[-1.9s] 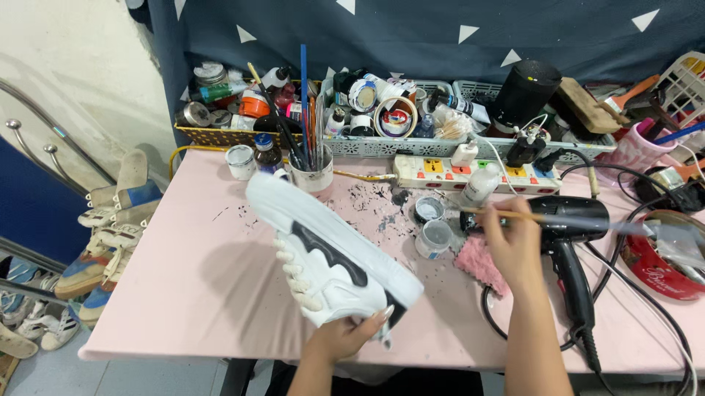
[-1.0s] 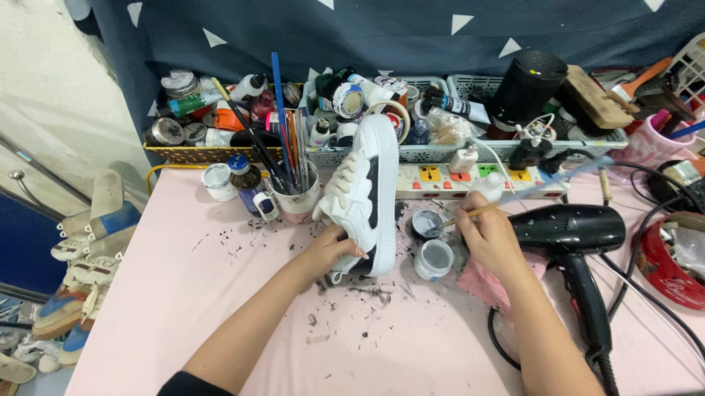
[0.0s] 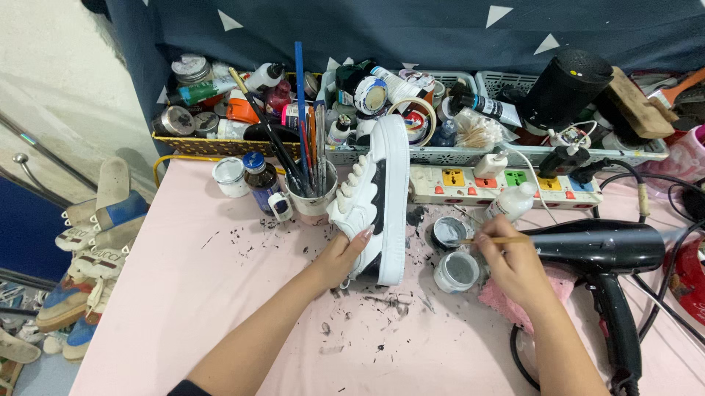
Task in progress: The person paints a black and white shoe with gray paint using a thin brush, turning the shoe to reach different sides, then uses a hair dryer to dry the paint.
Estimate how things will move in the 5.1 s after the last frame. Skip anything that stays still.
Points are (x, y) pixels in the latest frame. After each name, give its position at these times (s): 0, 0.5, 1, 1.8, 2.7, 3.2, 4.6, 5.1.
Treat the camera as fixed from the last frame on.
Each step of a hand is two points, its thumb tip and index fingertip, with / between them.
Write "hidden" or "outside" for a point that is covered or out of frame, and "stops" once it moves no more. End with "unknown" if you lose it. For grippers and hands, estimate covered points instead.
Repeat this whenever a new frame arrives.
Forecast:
paintbrush with light blue and wood handle: (551, 236) (548, 197) (525, 275) (498, 299) (433, 368) stops
black hair dryer: (597, 253) (597, 253) (597, 253) (597, 253) (597, 253) (589, 252) (514, 230) (582, 303)
left hand: (366, 233)/(372, 228) (367, 234)/(371, 223) (366, 233)/(373, 223) (368, 230)/(373, 226) (365, 232)/(373, 221) (369, 236)/(374, 228) (366, 223)/(369, 237) (374, 216)/(385, 202)
right hand: (481, 236)/(481, 237) (465, 215)/(474, 212) (432, 269)/(448, 260) (427, 246)/(443, 253) (494, 286)/(484, 267) (591, 307)/(607, 292) (545, 286)/(562, 265) (608, 325)/(638, 324)

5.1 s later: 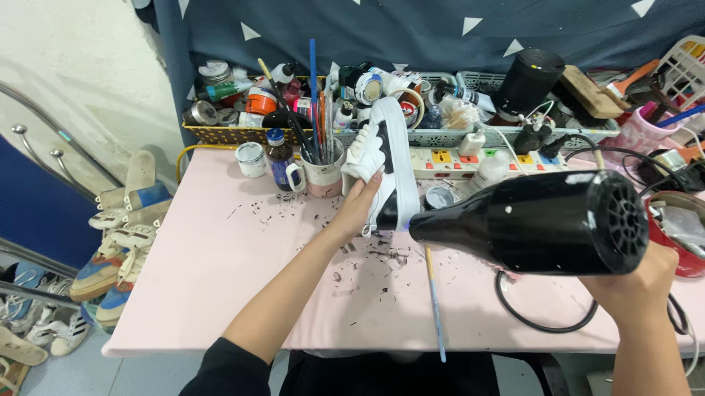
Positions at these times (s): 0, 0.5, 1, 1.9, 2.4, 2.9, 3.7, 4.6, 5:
black and white sneaker: (384, 167) (390, 165) (390, 167) (379, 165) (361, 174) (387, 213) (406, 215) (343, 233) (338, 231)
paintbrush with light blue and wood handle: (434, 291) (434, 291) (434, 291) (434, 291) (434, 291) (434, 291) (434, 291) (425, 281) (464, 275)
black hair dryer: (545, 223) (567, 225) (566, 190) (580, 142) (567, 214) stops
left hand: (376, 174)/(384, 169) (383, 171)/(390, 163) (381, 175)/(386, 166) (373, 197)/(377, 193) (340, 237)/(336, 216) (315, 254)/(320, 249) (349, 197)/(369, 177) (358, 189)/(360, 192) (337, 171)/(350, 182)
right hand: (567, 242)/(588, 235) (596, 230)/(617, 229) (584, 223)/(607, 210) (576, 194)/(604, 179) (561, 248)/(580, 243) (505, 183)/(474, 181) (426, 268)/(453, 232) (417, 275)/(425, 256) (461, 278)/(447, 257)

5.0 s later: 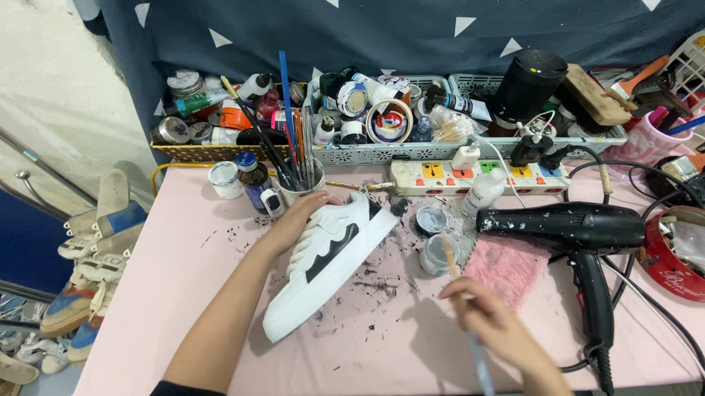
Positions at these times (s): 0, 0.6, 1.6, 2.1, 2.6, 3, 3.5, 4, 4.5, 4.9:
paintbrush with light blue and wood handle: (465, 314) (592, 222) (497, 298) (508, 293) (506, 297) (536, 293) (555, 284) (559, 265) (545, 227) (511, 222)
left hand: (324, 199)/(338, 209) (396, 270)/(376, 222) (432, 263)/(426, 227) (431, 260)/(432, 224) (430, 259)/(431, 223) (430, 259)/(430, 222) (425, 258)/(433, 224) (429, 262)/(431, 224) (444, 286)/(418, 225) (444, 288)/(418, 226)
right hand: (461, 317)/(446, 294) (583, 194)/(558, 181) (459, 268)/(469, 261) (464, 267)/(477, 259) (465, 274)/(472, 262) (463, 273)/(467, 260) (479, 262)/(487, 261) (494, 257)/(499, 263) (478, 218)/(482, 216) (458, 225)/(462, 218)

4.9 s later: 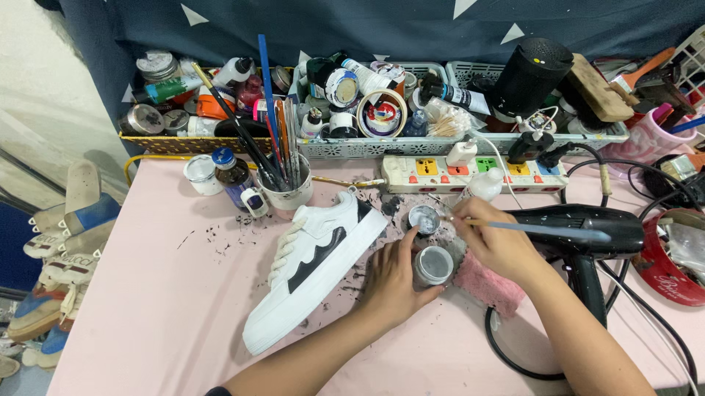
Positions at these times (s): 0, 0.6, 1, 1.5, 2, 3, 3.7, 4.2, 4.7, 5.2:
black and white sneaker: (313, 268) (313, 268) (313, 268) (322, 269) (329, 296) (207, 327) stops
paintbrush with light blue and wood handle: (512, 227) (522, 231) (512, 207) (495, 187) (486, 184) (473, 174) (462, 159) (339, 151) (271, 188) (268, 192)
small black paint mixing cup: (423, 221) (423, 221) (423, 221) (423, 221) (423, 221) (423, 221) (392, 213) (345, 221) stops
black paintbrush with cream tip: (236, 121) (236, 121) (236, 121) (236, 121) (236, 121) (236, 121) (236, 121) (236, 121) (236, 121) (250, 96)
left hand: (438, 292)/(412, 227) (437, 295)/(410, 227) (406, 307)/(389, 241) (325, 243)/(304, 208) (354, 282)/(340, 244) (404, 261)/(388, 233) (396, 236)/(374, 181) (337, 199)/(299, 153) (263, 181)/(254, 183) (259, 189)/(248, 196)
right hand: (454, 228)/(459, 220) (460, 232)/(466, 229) (457, 225)/(464, 222) (449, 218)/(455, 214) (444, 215)/(451, 212) (434, 209)/(441, 209) (407, 195)/(414, 198) (335, 207)/(337, 196) (300, 141)/(300, 129) (254, 131)/(272, 127)

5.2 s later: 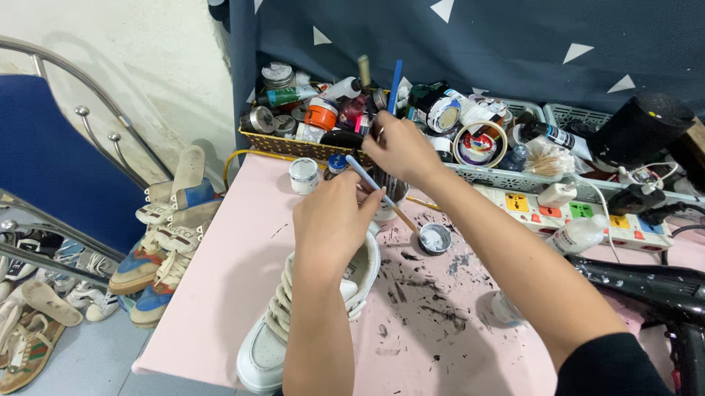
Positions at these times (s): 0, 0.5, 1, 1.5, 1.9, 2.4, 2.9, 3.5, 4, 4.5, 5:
paintbrush with light blue and wood handle: (387, 199) (391, 204) (391, 203) (391, 204) (393, 205) (394, 203) (413, 194) (513, 188) (519, 196) (552, 202) (632, 220)
small black paint mixing cup: (433, 239) (433, 239) (433, 239) (433, 239) (433, 239) (433, 239) (433, 239) (435, 239) (436, 239) (453, 242) (521, 252)
black paintbrush with cream tip: (370, 110) (550, 123) (508, 163) (497, 108) (481, 111) (537, 139) (406, 122) (397, 126) stops
left hand: (381, 194)/(366, 199) (383, 199)/(369, 202) (384, 199)/(373, 201) (385, 198)/(374, 198) (386, 201)/(376, 201) (389, 199)/(380, 197) (412, 190)/(399, 183) (473, 253)/(443, 189) (447, 260)/(409, 205) (463, 261)/(434, 206) (525, 274)/(511, 213)
right hand: (367, 142)/(381, 140) (517, 131)/(524, 136) (486, 175)/(493, 173) (462, 121)/(466, 121) (457, 120)/(460, 120) (510, 148)/(515, 151) (402, 160)/(410, 150) (476, 212)/(474, 208) (485, 213)/(483, 218) (510, 219)/(509, 226) (568, 233)/(572, 230)

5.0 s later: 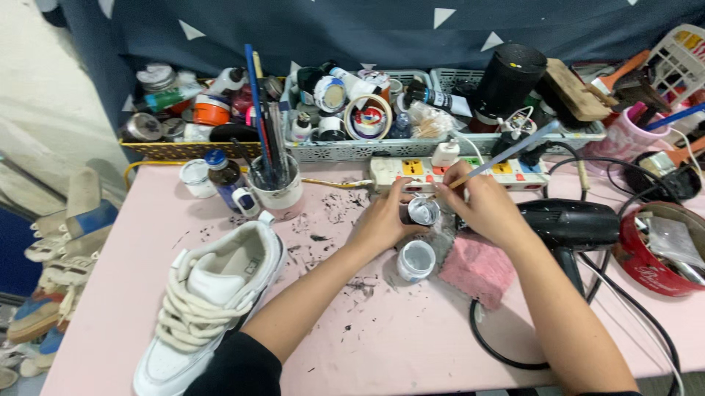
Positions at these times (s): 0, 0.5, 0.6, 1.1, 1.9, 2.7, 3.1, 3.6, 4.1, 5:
paintbrush with light blue and wood handle: (490, 164) (496, 181) (500, 170) (495, 184) (502, 176) (503, 176) (504, 163) (506, 174) (505, 173) (511, 197)
right hand: (442, 187)/(448, 183) (451, 189)/(457, 195) (452, 191)/(455, 199) (450, 190)/(456, 195) (451, 189)/(456, 197) (452, 188)/(458, 194) (452, 188)/(459, 198) (450, 189)/(456, 197) (451, 189)/(453, 198) (458, 191)/(462, 193)

